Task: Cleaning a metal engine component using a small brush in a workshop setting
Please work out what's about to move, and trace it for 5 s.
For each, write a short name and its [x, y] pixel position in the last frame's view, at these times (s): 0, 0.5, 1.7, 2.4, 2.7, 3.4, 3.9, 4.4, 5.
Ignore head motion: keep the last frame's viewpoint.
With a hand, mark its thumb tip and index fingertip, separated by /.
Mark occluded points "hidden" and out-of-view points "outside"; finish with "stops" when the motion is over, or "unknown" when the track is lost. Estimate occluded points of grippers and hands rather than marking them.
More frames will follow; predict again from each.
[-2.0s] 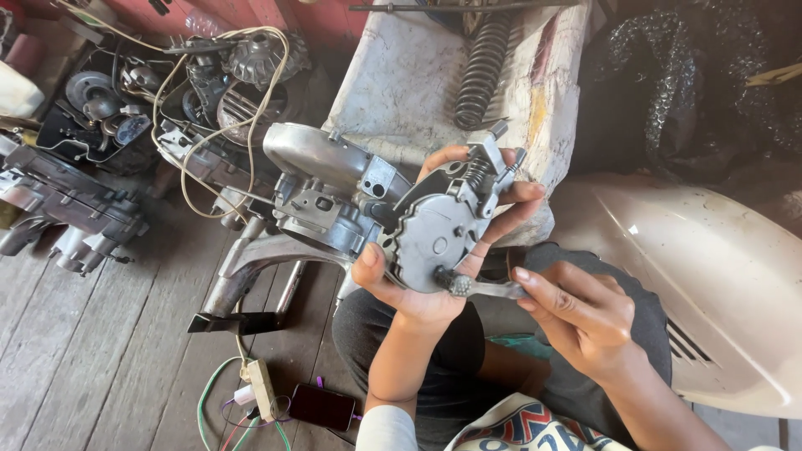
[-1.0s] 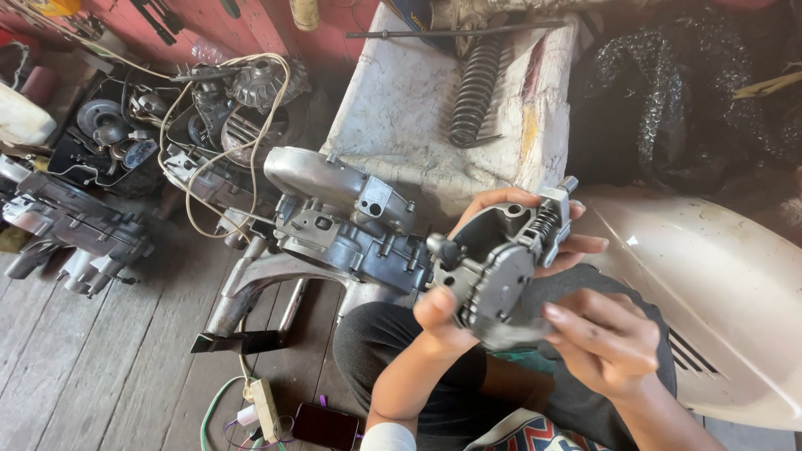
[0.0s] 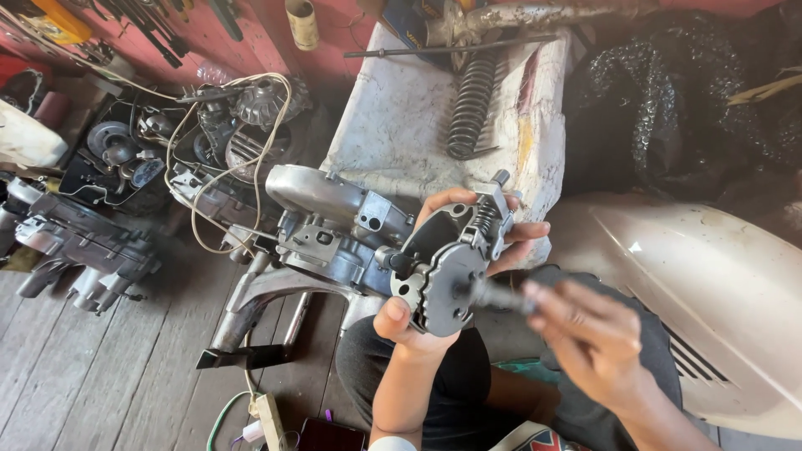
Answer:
metal gear selector with notched disc: [451, 263] [439, 260] [443, 259] [404, 255] [424, 261] [426, 260] [418, 265] [436, 252] [466, 253]
small cleaning toothbrush: [511, 299] [498, 314] [503, 306] [544, 285] [502, 305] [524, 307] [508, 308] [530, 311] [506, 284]
left hand: [409, 305]/[468, 194] [395, 314]/[450, 187] [371, 311]/[459, 196] [400, 332]/[408, 186] [415, 338]/[421, 190] [422, 335]/[427, 189] [408, 337]/[412, 190] [423, 318]/[432, 180] [446, 311]/[474, 184]
right hand: [530, 323]/[523, 291] [524, 325]/[517, 293] [526, 320]/[521, 295] [571, 297]/[571, 273] [540, 306]/[533, 286] [546, 313]/[545, 290] [542, 317]/[533, 288] [554, 319]/[546, 287] [533, 314]/[527, 284]

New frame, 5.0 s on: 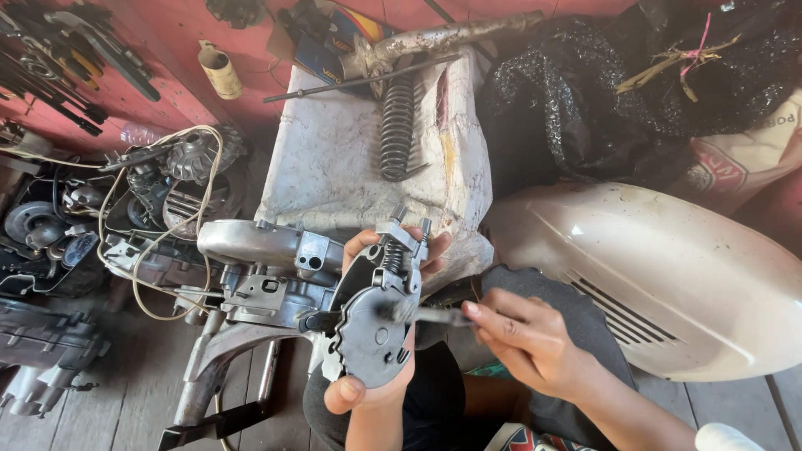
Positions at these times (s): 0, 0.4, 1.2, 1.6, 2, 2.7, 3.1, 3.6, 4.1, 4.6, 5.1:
metal gear selector with notched disc: [377, 309] [379, 314] [372, 307] [377, 303] [361, 300] [339, 311] [346, 284] [314, 277] [331, 279] [309, 269] [304, 278]
small cleaning toothbrush: [441, 316] [433, 351] [422, 355] [438, 328] [436, 306] [428, 330] [418, 307] [429, 297] [407, 313] [376, 297] [375, 316]
left hand: [359, 380]/[379, 232] [365, 382]/[382, 235] [362, 377]/[377, 232] [357, 374]/[383, 232] [337, 367]/[365, 230] [317, 375]/[349, 238] [364, 335]/[346, 228] [305, 319]/[324, 221] [306, 314]/[351, 226] [274, 297]/[318, 222] [265, 311]/[319, 227]
right hand: [475, 339]/[456, 315] [474, 345]/[453, 328] [468, 353]/[442, 339] [476, 351]/[450, 332] [475, 341]/[447, 312] [478, 343]/[442, 325] [478, 331]/[439, 303] [483, 323]/[451, 298] [467, 333]/[423, 313] [451, 322]/[404, 286] [453, 325]/[394, 309]

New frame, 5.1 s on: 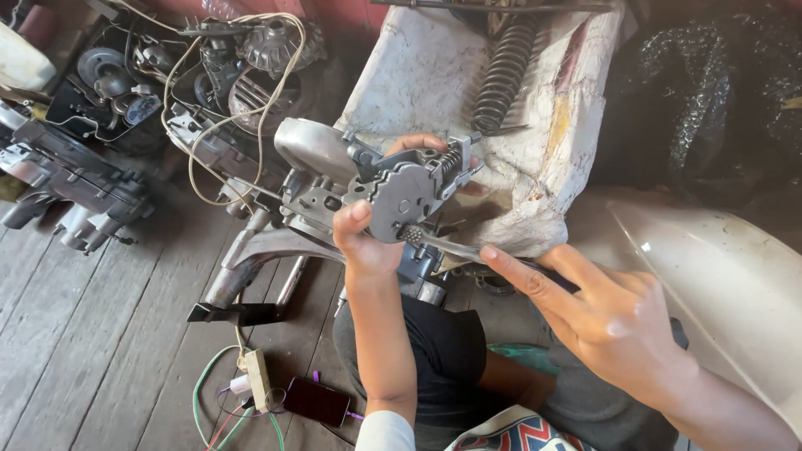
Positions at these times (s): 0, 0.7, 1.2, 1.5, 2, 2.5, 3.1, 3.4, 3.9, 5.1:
metal gear selector with notched disc: [411, 188] [416, 184] [417, 183] [420, 191] [425, 196] [459, 179] [454, 165] [487, 189] [485, 204] [486, 238]
small cleaning toothbrush: [464, 251] [465, 240] [512, 231] [477, 241] [470, 247] [504, 234] [563, 224] [500, 260] [538, 227] [562, 254]
left hand: [367, 208]/[438, 140] [379, 196]/[445, 140] [396, 206]/[437, 137] [381, 208]/[447, 140] [366, 196]/[467, 148] [442, 193]/[479, 135] [406, 168]/[487, 122] [431, 202]/[518, 141] [435, 225]/[525, 153] [455, 301]/[526, 170]
right hand: [541, 286]/[492, 249] [534, 285]/[489, 236] [559, 273]/[533, 231] [532, 287]/[505, 246] [528, 291]/[497, 247] [552, 289]/[526, 243] [585, 275]/[587, 237] [544, 301]/[527, 262] [556, 278]/[546, 238] [554, 281]/[557, 231]

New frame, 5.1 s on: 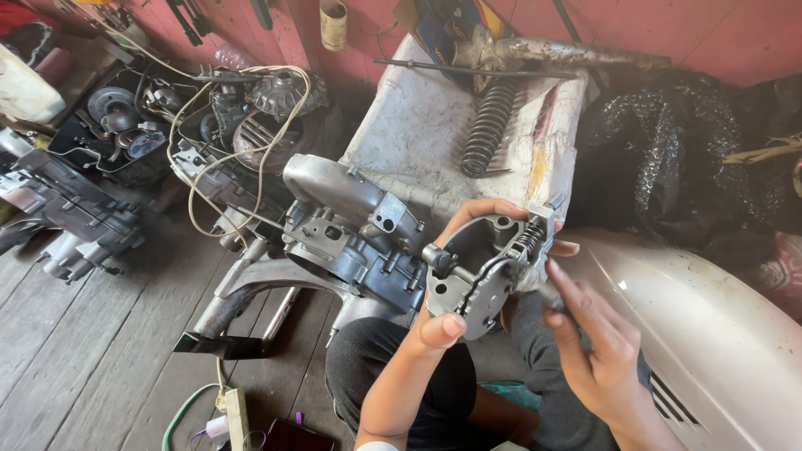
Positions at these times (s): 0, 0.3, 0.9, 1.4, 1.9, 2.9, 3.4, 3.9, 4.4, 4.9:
metal gear selector with notched disc: [486, 269] [486, 272] [460, 295] [455, 303] [447, 309] [490, 317] [494, 298] [489, 286] [483, 290] [423, 353]
small cleaning toothbrush: [549, 291] [549, 299] [540, 323] [529, 342] [530, 358] [581, 372] [582, 310] [559, 306] [553, 320] [570, 262]
left hand: [461, 325]/[518, 212] [469, 335]/[513, 214] [438, 368]/[483, 230] [435, 367]/[478, 231] [436, 390]/[452, 243] [469, 392]/[502, 242] [492, 374]/[518, 233] [493, 352]/[503, 221] [515, 359]/[484, 215] [461, 449]/[414, 277]
right hand: [543, 317]/[544, 270] [539, 328]/[534, 298] [543, 353]/[551, 309] [546, 353]/[546, 367] [561, 362]/[552, 370] [604, 360]/[587, 362] [592, 340]/[597, 331] [565, 348]/[579, 328] [575, 347]/[565, 320] [589, 304]/[543, 283]

